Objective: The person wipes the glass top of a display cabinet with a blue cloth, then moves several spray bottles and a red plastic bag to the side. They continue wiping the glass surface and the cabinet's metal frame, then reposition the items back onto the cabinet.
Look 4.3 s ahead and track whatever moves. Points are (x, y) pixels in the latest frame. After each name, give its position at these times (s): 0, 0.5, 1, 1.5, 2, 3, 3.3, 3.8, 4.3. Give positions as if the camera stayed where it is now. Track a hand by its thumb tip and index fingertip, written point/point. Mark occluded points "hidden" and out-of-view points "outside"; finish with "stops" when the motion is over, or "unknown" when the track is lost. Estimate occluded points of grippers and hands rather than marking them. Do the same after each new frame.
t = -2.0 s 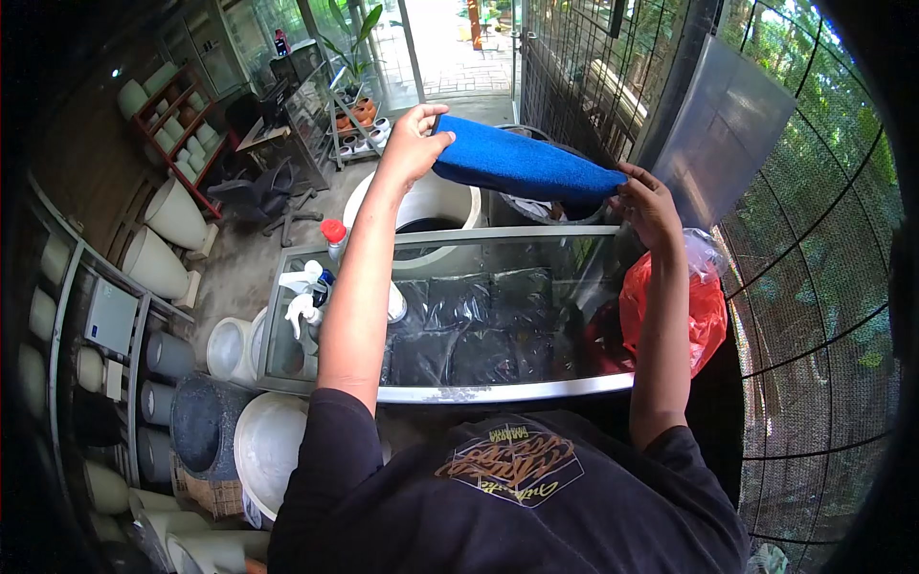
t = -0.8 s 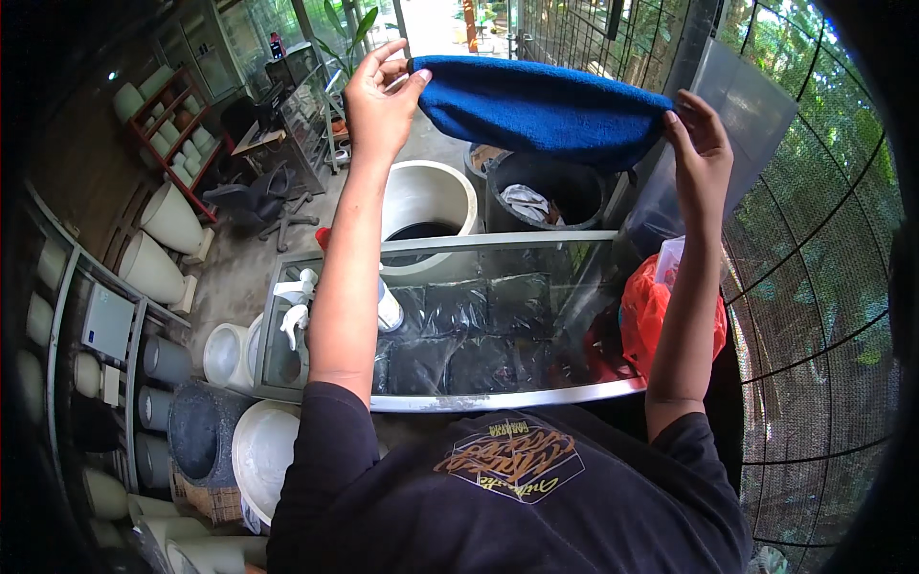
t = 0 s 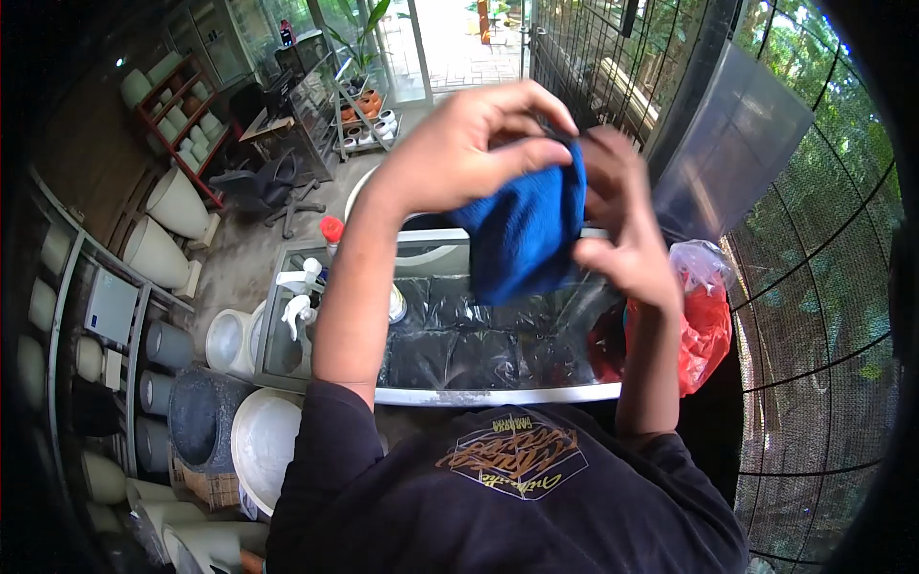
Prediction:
blue cloth: (526, 222) (514, 305) (507, 305) (519, 295) (514, 276) (525, 360) (523, 352) (509, 229) (539, 294)
left hand: (564, 158)/(571, 132) (472, 259)/(519, 298) (493, 324)/(460, 260) (481, 263)/(472, 259) (482, 237)/(479, 221) (472, 328)/(495, 308) (497, 347)/(490, 323) (430, 353)/(425, 346) (433, 354)/(430, 349)
right hand: (572, 247)/(596, 137) (531, 254)/(526, 232) (535, 321)/(536, 271) (551, 268)/(554, 263) (555, 261)/(547, 235) (548, 361)/(531, 343) (534, 353)/(522, 339) (494, 252)/(490, 223) (548, 290)/(536, 282)

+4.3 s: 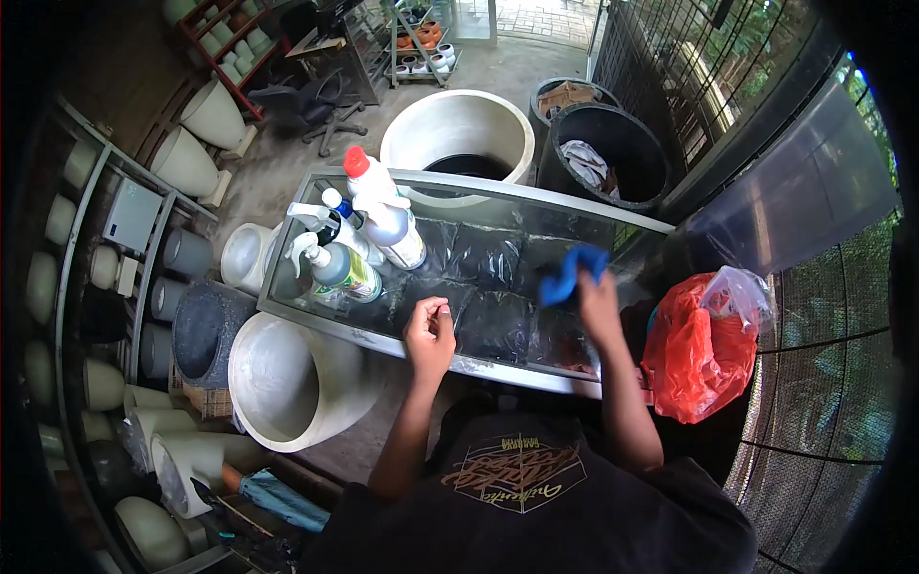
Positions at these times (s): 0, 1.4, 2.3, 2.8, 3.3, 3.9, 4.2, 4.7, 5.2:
blue cloth: (572, 273) (497, 252) (485, 416) (632, 308) (508, 395) (422, 446) (660, 347) (462, 382) (517, 379)
left hand: (446, 308)/(444, 302) (459, 312)/(460, 309) (460, 309)/(460, 307) (464, 307)/(464, 305) (433, 288)/(439, 287) (437, 290)/(443, 289) (429, 288)/(436, 289) (408, 289)/(419, 294) (399, 281)/(330, 273)
right hand: (581, 271)/(571, 259) (498, 281)/(492, 256) (505, 416)/(503, 398) (618, 328)/(629, 314) (533, 383)/(532, 366) (443, 448)/(438, 432) (639, 360)/(652, 343) (473, 386)/(471, 367) (547, 379)/(536, 368)

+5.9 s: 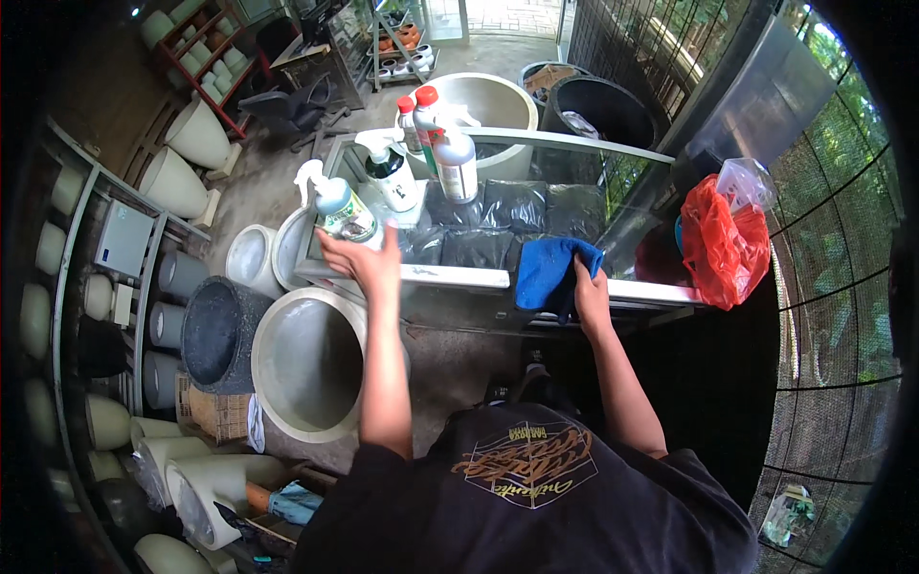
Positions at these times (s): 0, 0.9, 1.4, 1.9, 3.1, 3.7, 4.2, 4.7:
blue cloth: (553, 270) (406, 229) (534, 300) (557, 368) (546, 299) (534, 306) (580, 261) (626, 254)
left hand: (393, 223)/(318, 232) (436, 233)/(394, 212) (529, 308)/(524, 293) (552, 337)/(551, 321) (493, 228)/(491, 233) stops
right hand: (577, 256)/(568, 256) (573, 261)/(558, 256) (590, 256)/(571, 252) (568, 354)/(550, 322) (559, 332)/(551, 305) (549, 315)/(543, 293) (572, 292)/(569, 264) (609, 280)/(611, 250)

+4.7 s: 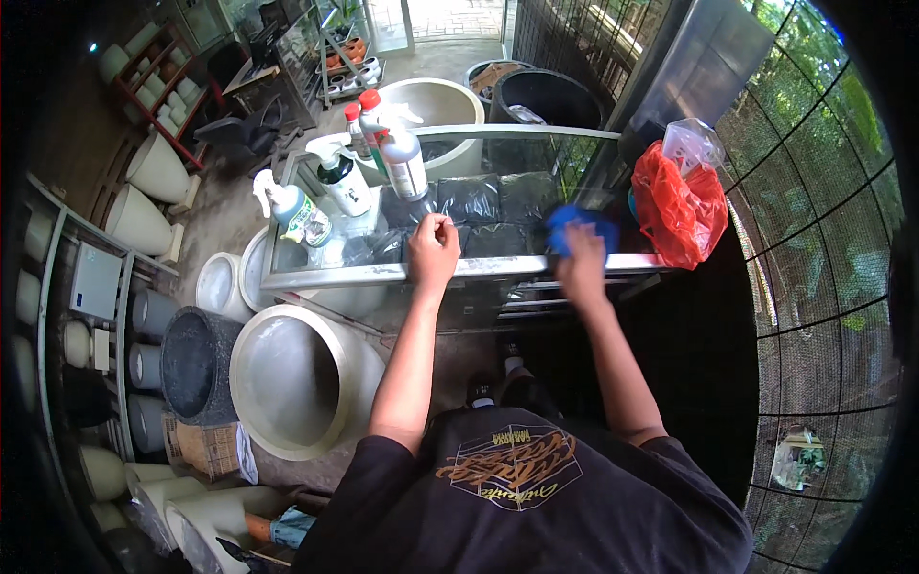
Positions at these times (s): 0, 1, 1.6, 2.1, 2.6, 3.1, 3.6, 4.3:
blue cloth: (582, 230) (541, 371) (551, 379) (516, 387) (519, 352) (529, 340) (503, 340) (521, 319)
left hand: (450, 221)/(446, 224) (500, 366)/(490, 348) (494, 356)/(488, 349) (502, 360)/(500, 363) (499, 340)/(516, 338) (512, 328)/(533, 323) (483, 326)/(505, 322) (491, 314)/(516, 305)
right hand: (568, 257)/(566, 228) (558, 355)/(534, 359) (567, 363)/(548, 368) (533, 366)/(514, 372) (547, 333)/(535, 338) (618, 337)/(634, 288) (630, 318)/(633, 279) (594, 318)/(571, 307)

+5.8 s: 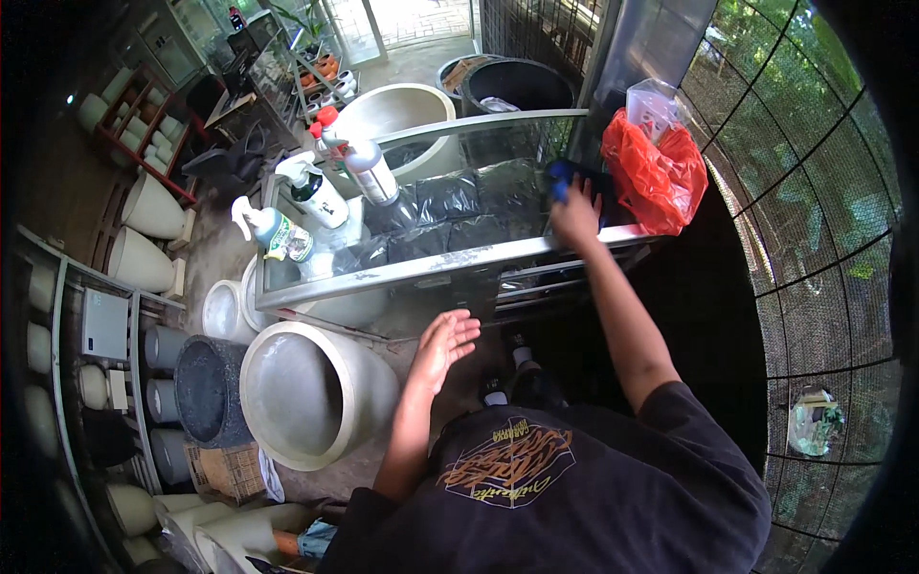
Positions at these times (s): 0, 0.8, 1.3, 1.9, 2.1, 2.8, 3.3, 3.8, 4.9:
blue cloth: (577, 185) (580, 111) (450, 193) (587, 174) (494, 215) (492, 199) (479, 332) (571, 200) (484, 130)
left hand: (451, 315)/(467, 312) (444, 227)/(443, 228) (426, 229)/(422, 222) (421, 223)/(423, 221) (399, 226)/(405, 223) (391, 225)/(401, 222) (480, 336)/(474, 319) (430, 309)/(435, 303) (441, 236)/(437, 240)
right hand: (557, 195)/(561, 179) (555, 117)/(564, 107) (459, 198)/(464, 201) (573, 188)/(575, 172) (492, 252)/(480, 224) (487, 232)/(479, 205) (486, 300)/(481, 308) (552, 215)/(551, 186) (470, 154)/(463, 131)

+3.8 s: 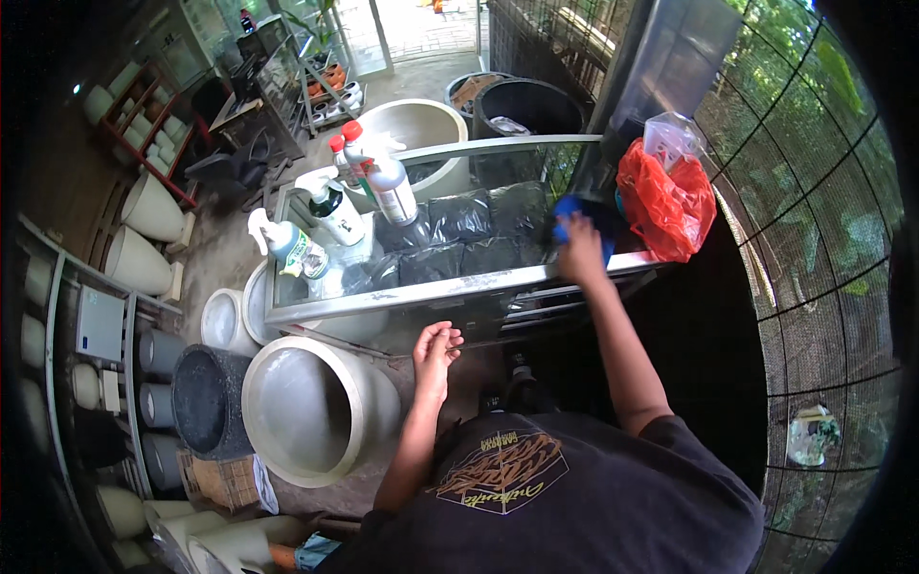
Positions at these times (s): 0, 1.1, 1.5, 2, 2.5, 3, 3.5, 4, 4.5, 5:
blue cloth: (582, 225) (496, 153) (527, 225) (485, 194) (552, 163) (556, 233) (515, 194) (557, 192) (533, 225) (529, 212)
left hand: (444, 331)/(449, 325) (457, 259)/(452, 263) stops
right hand: (563, 239)/(563, 211) (481, 176)/(475, 152) (521, 258)/(509, 228) (477, 230)/(465, 199) (528, 183)/(533, 161) (544, 267)/(538, 236) (498, 221)/(494, 190) (539, 221)/(541, 194) (520, 254)/(515, 224) (522, 243)/(513, 212)

